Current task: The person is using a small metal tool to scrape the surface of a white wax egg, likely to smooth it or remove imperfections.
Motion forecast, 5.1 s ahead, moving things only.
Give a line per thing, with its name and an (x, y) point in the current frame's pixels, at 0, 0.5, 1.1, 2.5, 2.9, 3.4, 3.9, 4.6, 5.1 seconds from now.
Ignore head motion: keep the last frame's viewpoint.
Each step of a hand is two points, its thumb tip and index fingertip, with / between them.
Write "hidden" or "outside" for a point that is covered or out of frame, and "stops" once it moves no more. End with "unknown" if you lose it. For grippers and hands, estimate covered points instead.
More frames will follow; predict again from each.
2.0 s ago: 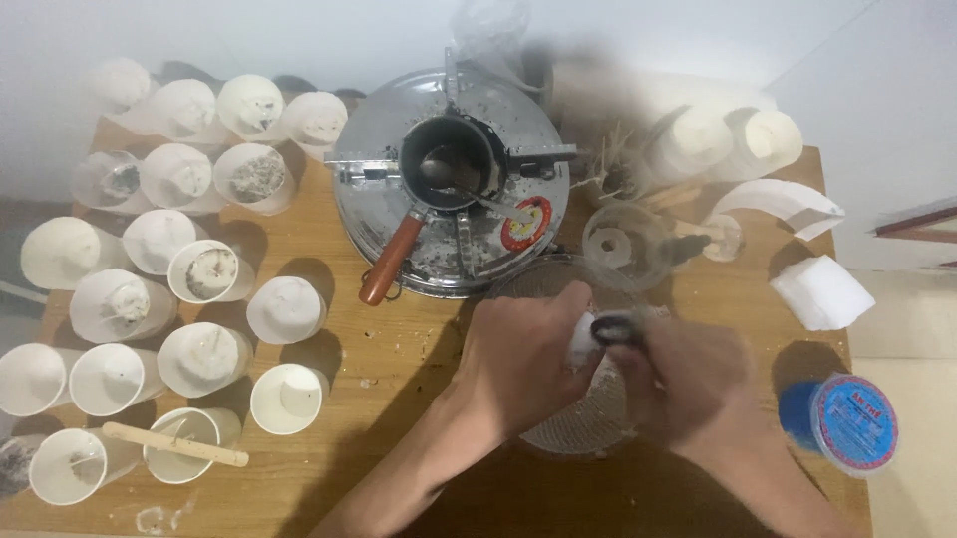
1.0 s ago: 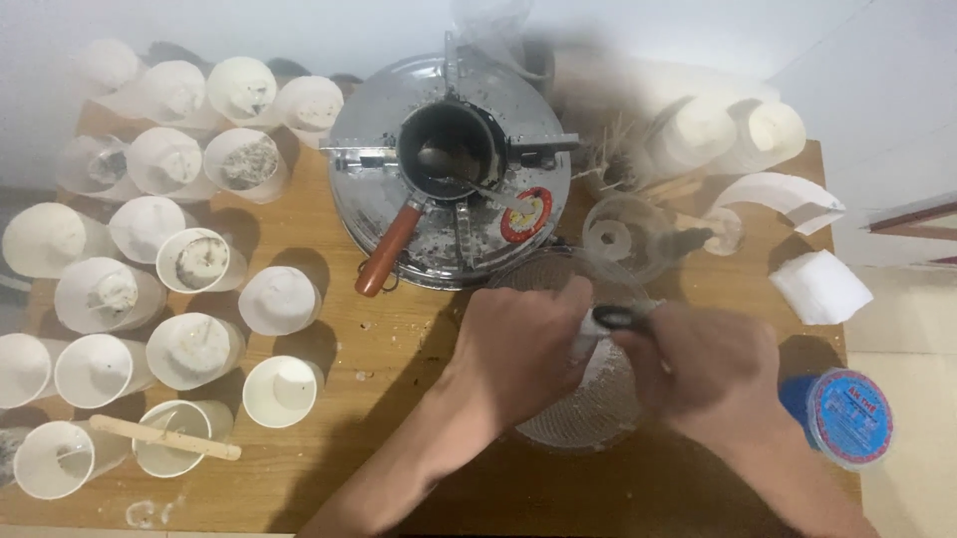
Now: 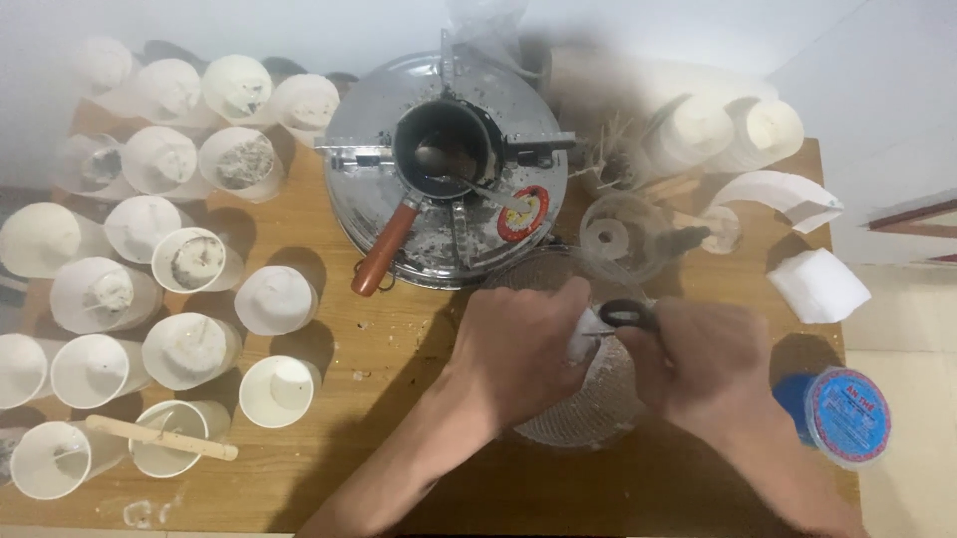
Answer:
white wax egg: (586, 332) (579, 330) (586, 345) (580, 317) (578, 328) (586, 344) (585, 353) stops
black-handled scissors: (632, 321) (624, 332) (633, 326) (652, 304) (645, 309) (633, 324) (624, 346) (651, 319) (647, 332)
left hand: (584, 338)/(566, 321) (610, 335)/(577, 334) (631, 354)/(618, 345) (631, 336)/(600, 321) (620, 338)/(595, 316) (624, 351)/(618, 341) (624, 366)/(610, 353) (618, 370)/(606, 360) (625, 378)/(655, 332)
right hand: (630, 322)/(672, 354) (622, 343)/(640, 348) (637, 339)/(645, 352) (659, 308)/(660, 346) (653, 315)/(641, 340) (630, 336)/(628, 331) (624, 355)/(622, 350) (660, 321)/(651, 342) (645, 356)/(639, 346)

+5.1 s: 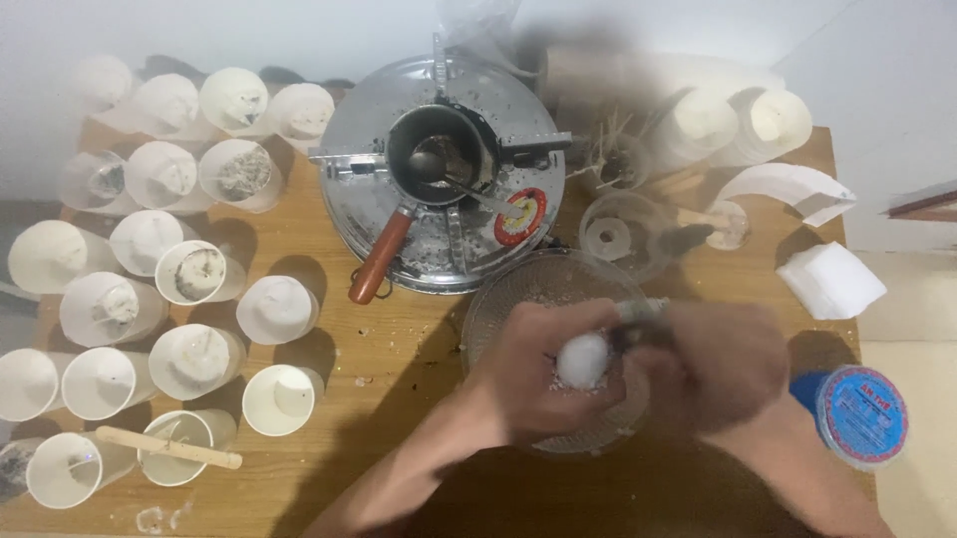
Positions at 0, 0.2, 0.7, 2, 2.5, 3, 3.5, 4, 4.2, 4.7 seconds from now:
black-handled scissors: (644, 335) (625, 358) (634, 325) (618, 339) (646, 326) (635, 310) (621, 324) (619, 333) (624, 326) (631, 308)
left hand: (621, 384)/(650, 336) (627, 379)/(616, 373) (603, 372)/(605, 342) (592, 348)/(594, 340) (650, 395)/(592, 363) (623, 362)/(614, 346) (614, 364)/(599, 361) (619, 349)/(603, 355) (627, 353)/(622, 342) (618, 356)/(621, 340)
right hand: (642, 361)/(638, 349) (626, 375)/(656, 374) (635, 331)/(667, 355) (620, 343)/(650, 360) (661, 326)/(634, 328) (643, 315)/(660, 335) (623, 339)/(649, 355) (618, 350)/(638, 368) (625, 344)/(638, 364) (632, 321)/(657, 351)

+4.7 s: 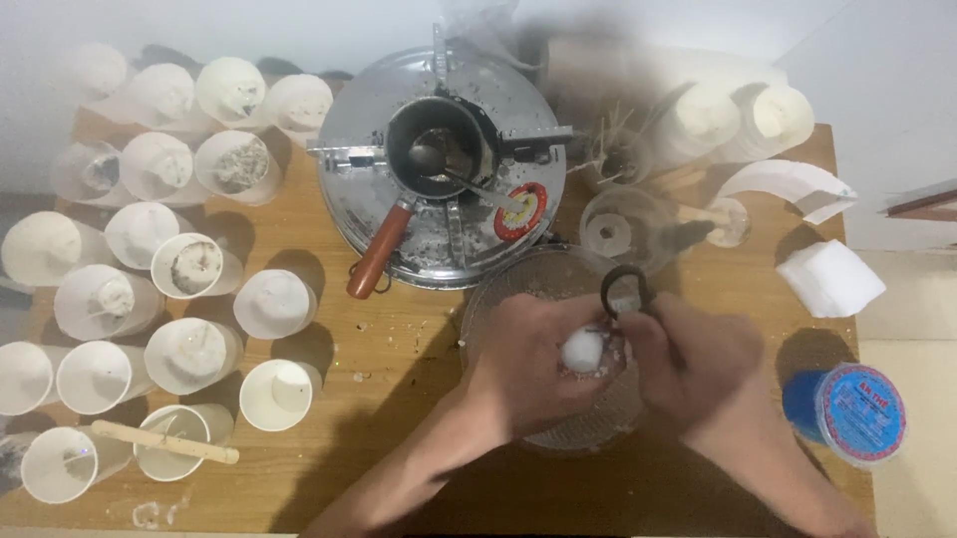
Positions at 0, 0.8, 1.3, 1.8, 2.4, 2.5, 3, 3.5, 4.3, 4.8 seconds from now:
black-handled scissors: (634, 305) (638, 313) (684, 297) (638, 305) (630, 316) (634, 318) (642, 324) (635, 335) (630, 345) (649, 328)
left hand: (622, 353)/(624, 336) (619, 355)/(609, 359) (646, 347)/(602, 353) (628, 342)/(600, 334) (614, 353)/(590, 357) (623, 351)/(600, 361) (637, 367)/(613, 392) (613, 371)/(586, 385) (598, 357)/(577, 360) (624, 348)/(578, 344)
right hand: (635, 318)/(659, 349) (641, 325)/(663, 358) (701, 312)/(717, 371) (646, 319)/(674, 365) (634, 325)/(651, 356) (638, 329)/(646, 351) (649, 334)/(636, 329) (633, 355)/(622, 333) (618, 361)/(651, 371) (643, 345)/(658, 349)

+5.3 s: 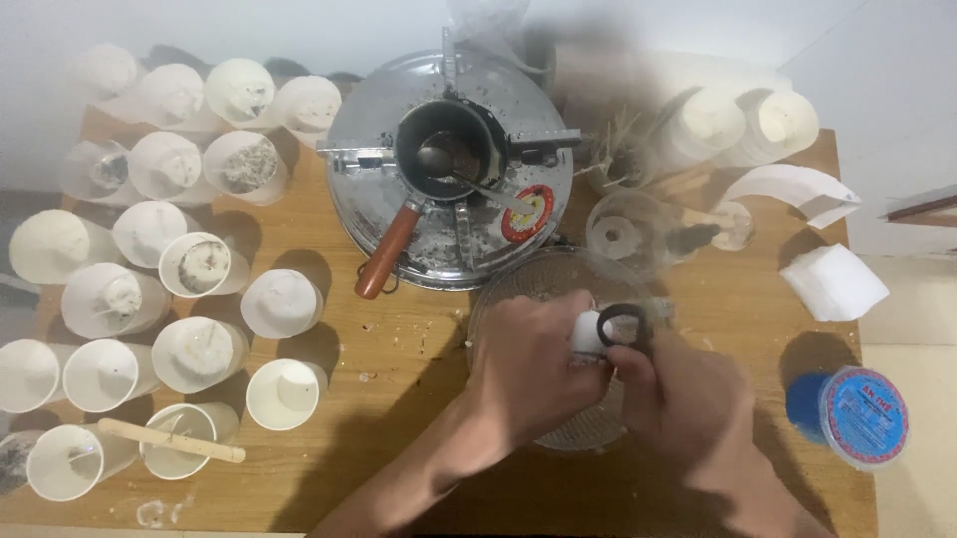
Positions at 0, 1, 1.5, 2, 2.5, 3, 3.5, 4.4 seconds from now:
white wax egg: (588, 333) (586, 331) (585, 331) (590, 333) (593, 332) (603, 349) (599, 365) (598, 363)
black-handled scissors: (630, 335) (647, 337) (630, 353) (649, 345) (667, 337) (688, 328) (656, 341) (651, 327)
left hand: (599, 348)/(579, 345) (610, 322)/(571, 336) (597, 343)/(561, 329) (569, 318)/(557, 342) (620, 323)/(568, 336) (617, 342)/(604, 331) (609, 361)/(637, 327) (602, 359)/(593, 360)
right hand: (622, 355)/(649, 373) (634, 355)/(649, 366) (619, 372)/(636, 352) (633, 360)/(650, 359) (651, 349)/(671, 349) (687, 345)/(669, 332) (649, 352)/(645, 341) (641, 343)/(659, 352)

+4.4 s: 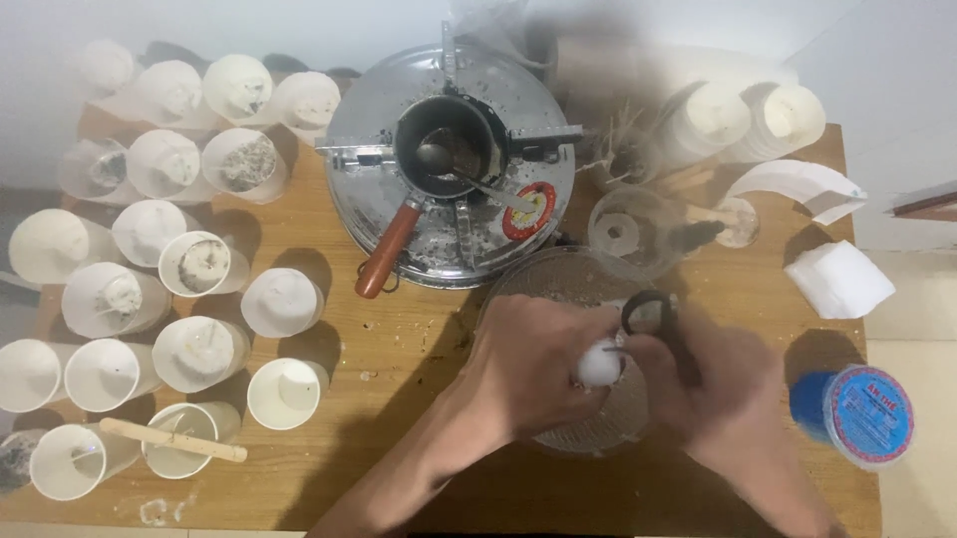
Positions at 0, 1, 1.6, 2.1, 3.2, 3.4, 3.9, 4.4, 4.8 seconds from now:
white wax egg: (600, 363) (590, 342) (585, 336) (602, 333) (600, 334) (599, 338) (609, 363) (606, 361) (600, 355)
black-handled scissors: (653, 326) (663, 330) (684, 319) (716, 314) (713, 311) (709, 315) (667, 330) (653, 331) (661, 329)
left hand: (603, 359)/(595, 360) (607, 347)/(605, 346) (601, 349)/(591, 340) (658, 349)/(598, 344) (658, 360)/(624, 338) (652, 367)/(617, 348) (651, 385)/(639, 366) (629, 388)/(645, 375) (634, 368)/(632, 358)
right hand: (644, 341)/(662, 351) (652, 347)/(652, 326) (676, 334)/(673, 359) (711, 328)/(703, 375) (712, 329)/(712, 380) (709, 333)/(702, 370) (672, 345)/(662, 339) (648, 350)/(654, 337) (656, 344)/(662, 323)

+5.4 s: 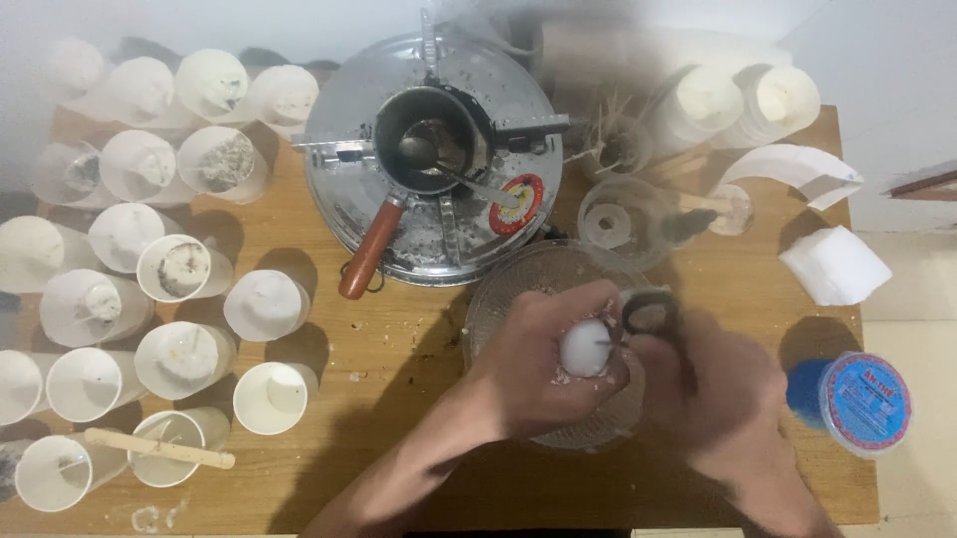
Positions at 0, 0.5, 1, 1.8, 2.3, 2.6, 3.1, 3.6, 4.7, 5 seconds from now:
white wax egg: (585, 348) (594, 363) (589, 340) (599, 348) (593, 332) (599, 343) (585, 342) (588, 336) (586, 331) (585, 325)
black-handled scissors: (652, 324) (653, 346) (645, 329) (693, 313) (679, 310) (660, 313) (627, 339) (636, 320) (646, 307) (711, 307)
left hand: (623, 365)/(604, 354) (649, 393)/(620, 373) (635, 361)/(623, 343) (658, 355)/(615, 337) (639, 352)/(627, 314) (652, 376)/(621, 349) (645, 371)/(613, 358) (630, 349)/(607, 344) (629, 347)/(599, 341) (648, 326)/(597, 337)
right hand: (645, 340)/(676, 356) (644, 357)/(643, 338) (639, 347)/(638, 332) (698, 327)/(679, 336) (681, 325)/(686, 338) (660, 325)/(659, 303) (625, 358)/(632, 334) (633, 336)/(655, 334) (637, 322)/(657, 308) (711, 316)/(725, 361)

